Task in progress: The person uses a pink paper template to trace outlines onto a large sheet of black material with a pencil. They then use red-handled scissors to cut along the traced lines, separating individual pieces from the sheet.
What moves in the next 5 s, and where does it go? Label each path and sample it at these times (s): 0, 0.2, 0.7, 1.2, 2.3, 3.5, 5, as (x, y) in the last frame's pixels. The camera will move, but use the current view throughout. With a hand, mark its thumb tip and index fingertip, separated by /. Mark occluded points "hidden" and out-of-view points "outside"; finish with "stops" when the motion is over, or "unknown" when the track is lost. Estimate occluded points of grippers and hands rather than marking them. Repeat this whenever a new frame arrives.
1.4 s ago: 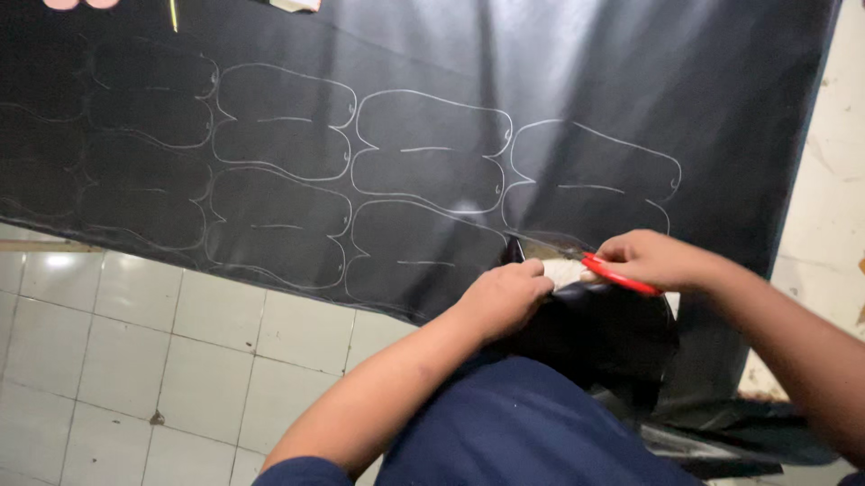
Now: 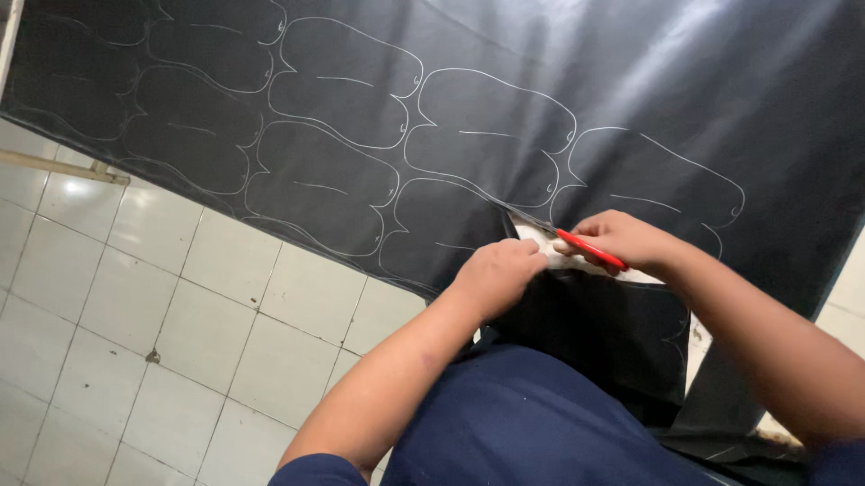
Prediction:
red-handled scissors: (560, 234) (544, 228) (518, 214) (507, 193) (458, 181) (443, 187) (378, 149)
large black sheet with traced outlines: (489, 151) (488, 148) (484, 146) (479, 148) (469, 141) (429, 127) (384, 98)
left hand: (530, 271)/(536, 269) (531, 274)/(534, 274) (523, 286)/(528, 285) (523, 292)/(526, 290) (466, 240)/(468, 240) (404, 216)/(402, 216) (344, 197)/(346, 194)
right hand: (555, 246)/(568, 263) (538, 237)/(553, 257) (517, 225)/(531, 241) (505, 204)/(520, 219) (456, 191)/(478, 210) (440, 199)/(454, 211) (370, 155)/(394, 175)

